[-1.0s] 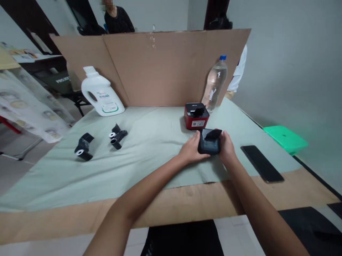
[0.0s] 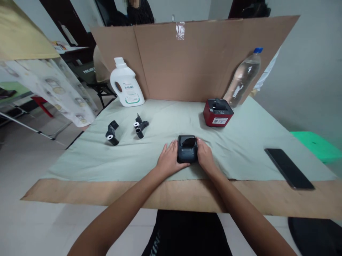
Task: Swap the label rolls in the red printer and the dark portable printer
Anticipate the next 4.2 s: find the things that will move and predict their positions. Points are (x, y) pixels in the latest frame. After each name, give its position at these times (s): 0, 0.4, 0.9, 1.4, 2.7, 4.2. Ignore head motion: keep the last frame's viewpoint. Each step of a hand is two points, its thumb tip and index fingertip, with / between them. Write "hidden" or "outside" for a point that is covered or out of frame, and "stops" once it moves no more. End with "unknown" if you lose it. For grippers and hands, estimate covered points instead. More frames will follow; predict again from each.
dark portable printer: (187, 149) (187, 149) (187, 149) (187, 147) (187, 147) (189, 139)
black label roll with white core: hidden hidden hidden hidden (188, 142) (149, 124)
left hand: (188, 164)/(179, 141) (190, 166)/(179, 142) (190, 166)/(179, 142) (190, 160)/(180, 136) (185, 153)/(182, 137) (186, 154)/(183, 140)
right hand: (199, 138)/(192, 139) (196, 138)/(191, 138) (197, 138)/(190, 137) (198, 137)/(192, 134) (197, 144)/(193, 147) (148, 126)/(146, 122)

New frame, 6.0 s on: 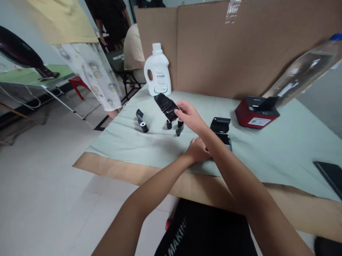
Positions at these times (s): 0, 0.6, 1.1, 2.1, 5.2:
dark portable printer: (222, 138) (217, 146) (216, 147) (216, 146) (292, 144)
black label roll with white core: (171, 112) (227, 130) (219, 134) hidden hidden
left hand: (218, 152)/(216, 138) (220, 152)/(214, 134) (220, 151)/(214, 134) (216, 152)/(217, 132) (256, 106)/(253, 101)
right hand: (173, 109)/(174, 109) (227, 139)/(228, 136) (222, 138)/(222, 135) (228, 136)/(223, 129) (275, 108)/(267, 110)

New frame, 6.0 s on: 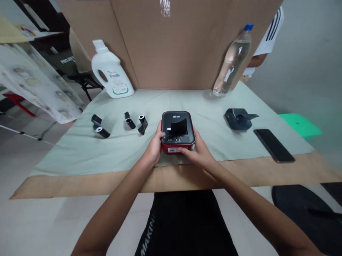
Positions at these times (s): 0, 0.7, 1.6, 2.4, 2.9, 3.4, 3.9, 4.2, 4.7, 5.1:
black label roll with white core: hidden hidden (177, 131) (179, 131) (161, 109) (106, 111) (108, 123) (112, 120) (117, 123) (117, 123)
left hand: (166, 133)/(164, 117) (166, 137)/(164, 116) (165, 134)/(170, 124) (177, 132)/(181, 132) (158, 113)/(166, 102) (102, 107)/(101, 104) (105, 125)/(108, 118) (111, 122)/(108, 116) (118, 124)/(114, 119) (116, 122)/(114, 118)
right hand: (177, 147)/(184, 125) (192, 114)/(183, 117) (191, 117)/(184, 118) stops

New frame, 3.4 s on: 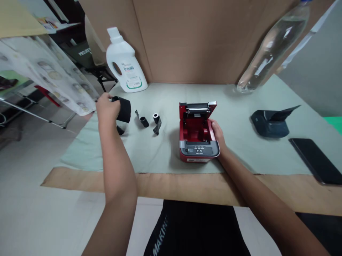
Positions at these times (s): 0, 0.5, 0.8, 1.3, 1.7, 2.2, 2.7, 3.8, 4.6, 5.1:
black label roll with white core: (157, 120) (157, 120) (157, 120) (157, 120) (157, 120) (157, 120) (164, 117) (200, 129) (205, 145) hidden
black label roll with white core: (121, 108) (123, 120) (127, 117) (131, 121) stops
left hand: (117, 104)/(116, 101) (119, 122)/(122, 115) (125, 119)/(122, 113) (131, 121)/(128, 115) (130, 119)/(128, 115) (135, 115)/(134, 106) (163, 117)/(165, 110) (197, 129)/(198, 131) (209, 151)/(206, 153) (204, 143)/(205, 149)
right hand: (212, 121)/(204, 120) (212, 120)/(204, 121) (212, 121)/(204, 121) (211, 120)/(204, 121) (211, 120)/(204, 122) (211, 120)/(203, 121) (211, 120)/(203, 122) (212, 120)/(203, 122) (219, 120)/(212, 109) (211, 130)/(212, 116)

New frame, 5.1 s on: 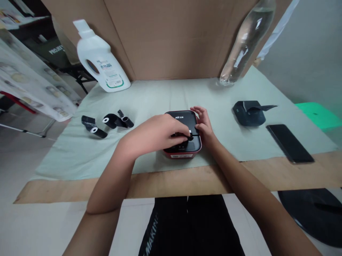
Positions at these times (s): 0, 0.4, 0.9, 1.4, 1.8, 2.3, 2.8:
red label printer: (183, 135) (182, 135) (182, 135) (183, 134) (208, 100) (215, 93) (216, 95)
left hand: (184, 137)/(186, 143) (174, 124)/(164, 130) (168, 133)/(162, 130) (183, 156)/(176, 123) (209, 122)/(195, 92) (216, 106)/(208, 85) unknown
right hand: (193, 124)/(194, 110) (193, 124)/(191, 109) (190, 125)/(191, 106) (191, 159)/(196, 121) (221, 108)/(225, 84) (222, 102)/(220, 76) (275, 87)/(265, 88)

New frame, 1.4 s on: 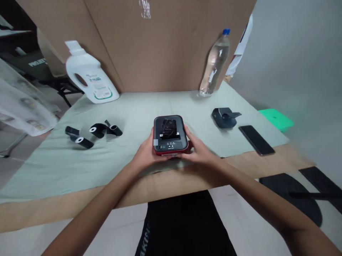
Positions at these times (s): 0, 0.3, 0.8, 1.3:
red label printer: (170, 137) (189, 107) (196, 102) (197, 103)
left hand: (172, 157)/(163, 128) (191, 125)/(179, 101) (197, 112)/(190, 96) unknown
right hand: (178, 158)/(180, 125) (199, 113)/(201, 94) (202, 108)/(198, 88) (239, 97)/(233, 97)

